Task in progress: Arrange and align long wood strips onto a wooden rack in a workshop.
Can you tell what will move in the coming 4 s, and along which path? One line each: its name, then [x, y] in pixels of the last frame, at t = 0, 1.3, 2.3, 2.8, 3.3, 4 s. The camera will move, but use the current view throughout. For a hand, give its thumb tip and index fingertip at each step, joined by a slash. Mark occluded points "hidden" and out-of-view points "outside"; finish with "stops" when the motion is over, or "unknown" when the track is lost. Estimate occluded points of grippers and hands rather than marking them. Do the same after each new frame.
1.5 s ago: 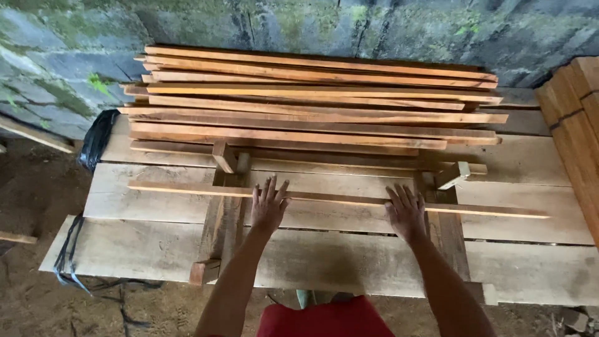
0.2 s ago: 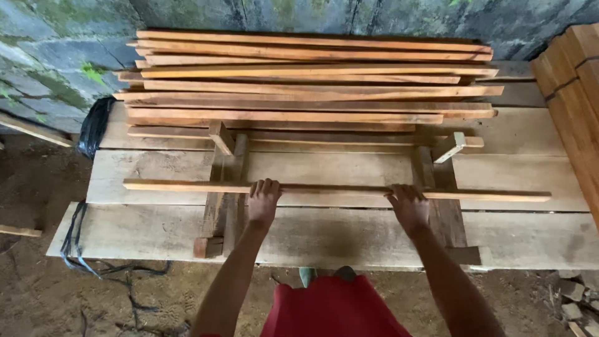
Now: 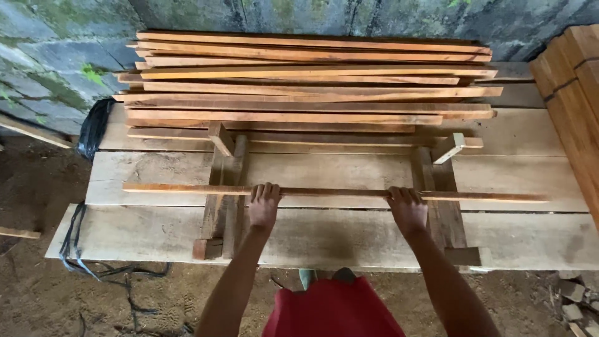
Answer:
long reddish-orange wood strip: [335, 192] [339, 209] [338, 218] [338, 227] [339, 229] [340, 235]
left hand: [281, 198]/[277, 191] [279, 204]/[274, 201] [277, 208]/[274, 203] [272, 217]/[272, 207] [278, 219]/[276, 211] [282, 223]/[278, 213]
right hand: [388, 195]/[392, 194] [380, 208]/[389, 201] [385, 212]/[386, 205] [384, 222]/[387, 215] [385, 221]/[388, 210] [381, 222]/[391, 218]

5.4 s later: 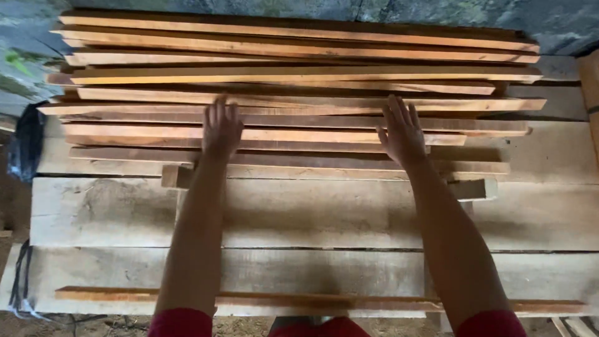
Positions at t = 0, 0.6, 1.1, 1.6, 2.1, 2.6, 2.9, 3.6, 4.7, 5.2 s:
long yellow-orange wood strip: [305, 74] [309, 86] [327, 107] [327, 190] [326, 192] [331, 195] [329, 200] [329, 216] [330, 237] [333, 250]
left hand: [239, 120]/[233, 104] [234, 99]/[228, 81] [245, 114]/[233, 91] [241, 190]/[225, 184] [260, 196]/[248, 178] [259, 191]/[247, 176] [250, 195]/[247, 180] [250, 220]/[241, 202] [247, 232]/[242, 223] [251, 234]/[244, 234]
right hand: [380, 129]/[384, 105] [374, 97]/[379, 78] [408, 115]/[426, 94] [411, 195]/[426, 192] [375, 197]/[384, 181] [383, 196]/[389, 180] [386, 200]/[392, 186] [401, 218]/[398, 205] [384, 230]/[393, 225] [376, 243]/[390, 234]

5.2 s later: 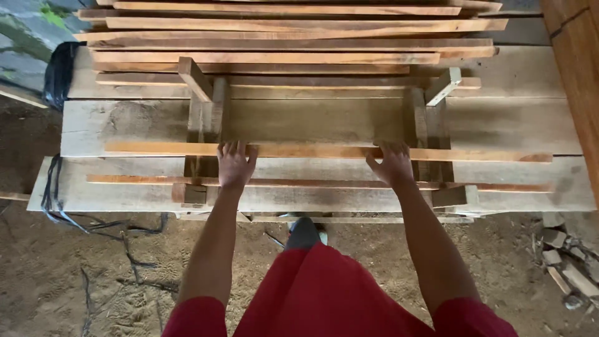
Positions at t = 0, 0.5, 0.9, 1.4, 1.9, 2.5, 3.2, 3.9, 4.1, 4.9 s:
long yellow-orange wood strip: [326, 151] [325, 165] [328, 166] [329, 171] [326, 160] stops
shorter orange wood strip: [287, 8] [287, 8] [287, 8] [287, 8] [287, 8] [287, 8] [291, 7] [304, 6] [311, 22] [319, 90]
left hand: [253, 148]/[247, 148] [251, 146]/[248, 157] [251, 149]/[247, 161] [252, 149]/[249, 166] [247, 129]/[245, 137] [246, 75]/[238, 59] [250, 39]/[241, 15] [252, 33]/[236, 14] [257, 50]/[241, 32] [269, 110]/[266, 91]
right hand: [366, 155]/[378, 147] [376, 153]/[380, 159] [376, 149]/[386, 162] [378, 150]/[387, 164] [382, 118]/[385, 126] [369, 79]/[366, 64] [354, 28]/[366, 20] [389, 33]/[386, 19] [392, 47]/[390, 34] [361, 110]/[372, 95]

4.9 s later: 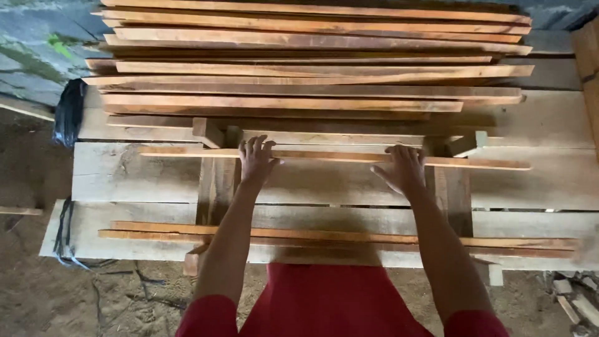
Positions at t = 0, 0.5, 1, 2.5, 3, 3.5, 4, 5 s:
shorter orange wood strip: [331, 156] [332, 165] [327, 166] [331, 196] [331, 203] [331, 213] [328, 224] [330, 225]
left hand: [277, 161]/[274, 144] [274, 163]/[274, 147] [272, 163]/[270, 151] [266, 197]/[260, 190] [265, 199]/[259, 194] [275, 203]/[265, 199] [269, 198]/[263, 207] [271, 202]/[265, 209]
right hand: [374, 169]/[386, 152] [383, 170]/[389, 153] [384, 168]/[387, 157] [386, 203]/[394, 191] [384, 199]/[394, 197] [381, 212]/[390, 202] [378, 214]/[384, 216] [373, 213]/[388, 223]

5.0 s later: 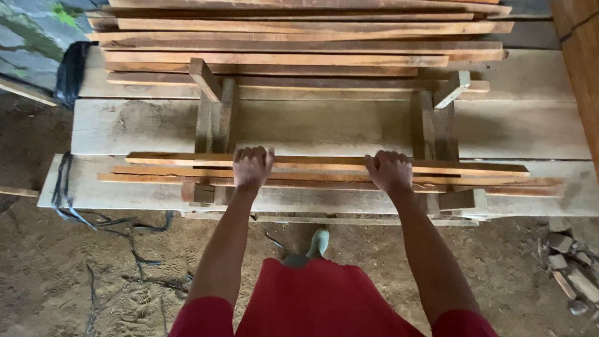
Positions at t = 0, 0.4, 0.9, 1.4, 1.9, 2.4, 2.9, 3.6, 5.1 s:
long pale tan wood strip: [314, 26] [314, 26] [314, 26] [314, 26] [314, 26] [316, 23] [319, 38] [321, 88] [328, 111]
left hand: [269, 151]/[263, 159] [266, 147]/[262, 161] [271, 147]/[263, 158] [268, 102]/[263, 106] [255, 53]/[249, 31] [264, 45]/[257, 30] [256, 63]/[250, 44] [254, 117]/[230, 104] [273, 121]/[264, 111]
right hand: [367, 158]/[381, 168] [373, 157]/[381, 168] [377, 148]/[383, 164] [378, 101]/[381, 102] [373, 55]/[376, 36] [364, 51]/[374, 34] [374, 62]/[382, 52] [383, 113]/[402, 101] [372, 122]/[377, 118]

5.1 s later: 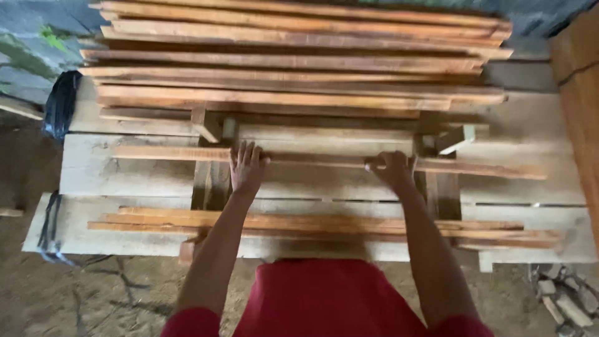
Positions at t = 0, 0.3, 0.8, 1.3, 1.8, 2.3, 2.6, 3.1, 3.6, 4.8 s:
long pale tan wood strip: [328, 160] [326, 165] [325, 173] [330, 181] [330, 207] stops
long brownish wood strip: [282, 61] [282, 61] [282, 61] [282, 61] [282, 61] [282, 61] [282, 61] [282, 61] [283, 45] [305, 136]
left hand: [270, 160]/[261, 150] [267, 169]/[257, 161] [263, 182]/[254, 168] [257, 184]/[252, 166] [254, 181]/[252, 190] [254, 179]/[253, 193] [266, 167]/[253, 177] [255, 92]/[248, 84] [251, 72]/[243, 57] [273, 149]/[262, 142]
right hand: [371, 164]/[376, 159] [376, 173]/[383, 155] [376, 177]/[382, 172] [374, 183]/[386, 174] [376, 191]/[384, 200] [381, 182]/[387, 200] [380, 168]/[386, 176] [378, 106]/[381, 94] [364, 77]/[371, 59] [388, 157]/[405, 146]

